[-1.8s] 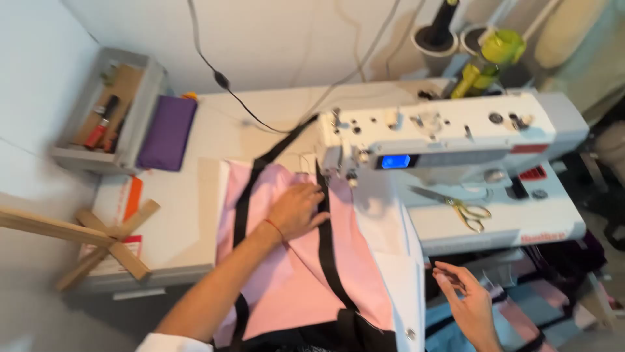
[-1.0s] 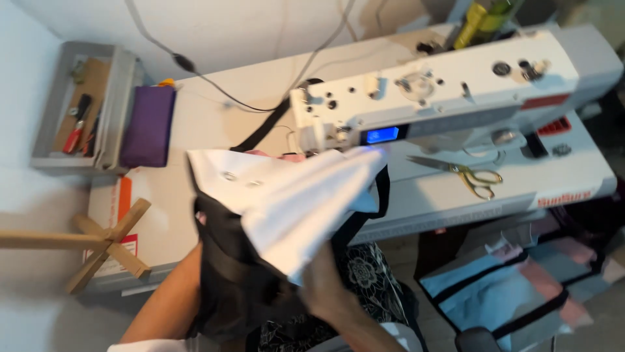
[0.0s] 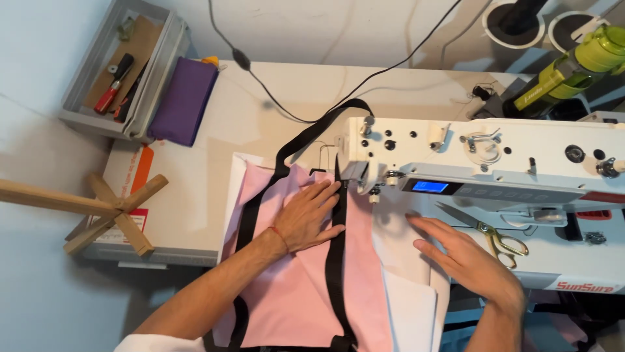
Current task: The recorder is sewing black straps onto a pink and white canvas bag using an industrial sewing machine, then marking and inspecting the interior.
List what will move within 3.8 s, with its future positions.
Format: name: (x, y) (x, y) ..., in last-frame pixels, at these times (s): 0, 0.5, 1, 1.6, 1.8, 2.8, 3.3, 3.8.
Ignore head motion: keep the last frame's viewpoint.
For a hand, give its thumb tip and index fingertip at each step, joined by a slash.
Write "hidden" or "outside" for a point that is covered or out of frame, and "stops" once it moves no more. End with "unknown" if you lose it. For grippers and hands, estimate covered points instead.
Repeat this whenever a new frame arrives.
right hand: (417, 244)/(412, 223) (446, 269)/(448, 239) (489, 242)/(507, 219) (480, 238)/(505, 220) (479, 240)/(505, 217) (355, 249)/(347, 221) (349, 247)/(346, 222) (352, 242)/(351, 220)

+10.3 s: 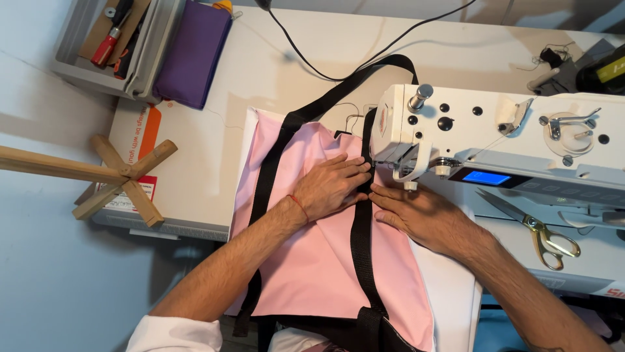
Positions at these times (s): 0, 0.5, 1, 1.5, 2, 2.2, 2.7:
pink, white and black canvas bag with straps: (344, 242) (342, 241) (342, 236) (342, 233) stops
left hand: (365, 198)/(367, 174) (365, 195)/(367, 169) (366, 191)/(365, 167) (367, 188)/(368, 162) (368, 185)/(365, 160) (367, 185)/(371, 154) (367, 183)/(370, 153)
right hand: (380, 222)/(373, 195) (380, 222)/(373, 192) (381, 217)/(374, 187) (383, 215)/(372, 185) (383, 208)/(376, 187) stops

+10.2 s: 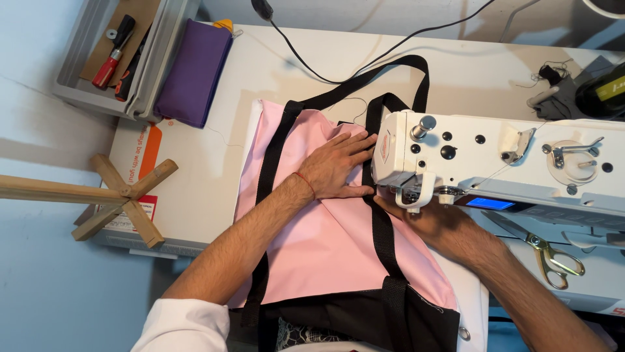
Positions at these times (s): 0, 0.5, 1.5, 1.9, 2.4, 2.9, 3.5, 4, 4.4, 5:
pink, white and black canvas bag with straps: (350, 235) (349, 232) (348, 230) (347, 230) (347, 228) (346, 228) (346, 227) (346, 227) (346, 226) (344, 222)
left hand: (370, 193)/(376, 146) (371, 191)/(375, 146) (369, 192)/(375, 142) (369, 192)/(375, 142) (368, 190)/(377, 141) (370, 193)/(377, 140) (368, 193)/(377, 138) (367, 190)/(378, 137) (367, 188)/(376, 135) (367, 185)/(377, 131)
right hand: (411, 203)/(386, 186) (412, 208)/(383, 190) (409, 205)/(380, 188) (395, 206)/(381, 185) (394, 212)/(380, 187) (392, 213)/(373, 190) (395, 207)/(379, 189) (399, 212)/(383, 191) (396, 211)/(381, 189) (402, 201)/(398, 176)

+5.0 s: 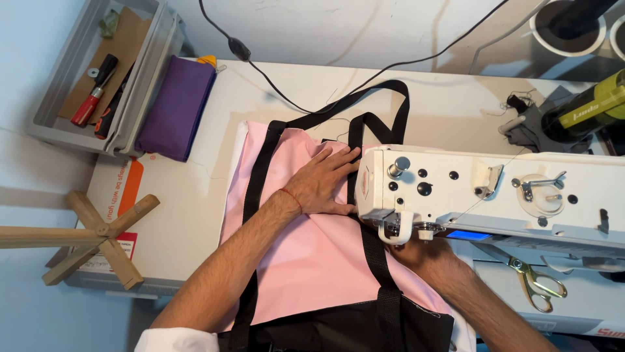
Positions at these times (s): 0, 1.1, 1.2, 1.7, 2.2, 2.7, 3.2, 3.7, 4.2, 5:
pink, white and black canvas bag with straps: (334, 249) (358, 251) (362, 254) (354, 246) (342, 254) (331, 261) (333, 257) (328, 248) (329, 252) (357, 279)
gold-handled scissors: (519, 266) (519, 266) (519, 266) (519, 266) (519, 266) (519, 266) (541, 268) (624, 297) (605, 298) (605, 298)
left hand: (354, 212)/(361, 159) (362, 176)/(353, 146) (363, 171)/(355, 145) (354, 151)/(363, 138) (346, 187)/(347, 182) (336, 223)/(347, 204) (341, 194)/(353, 174) (337, 187)/(344, 172) (339, 190)/(348, 170) (339, 239)/(342, 203)
right hand: (389, 225)/(384, 201) (506, 295)/(488, 263) (535, 306)/(518, 277) (562, 281)/(547, 262) (431, 327)/(426, 310) (464, 346)/(464, 302) (532, 298)/(553, 274) (620, 325)/outside outside/(480, 320) (435, 305)/(454, 282)

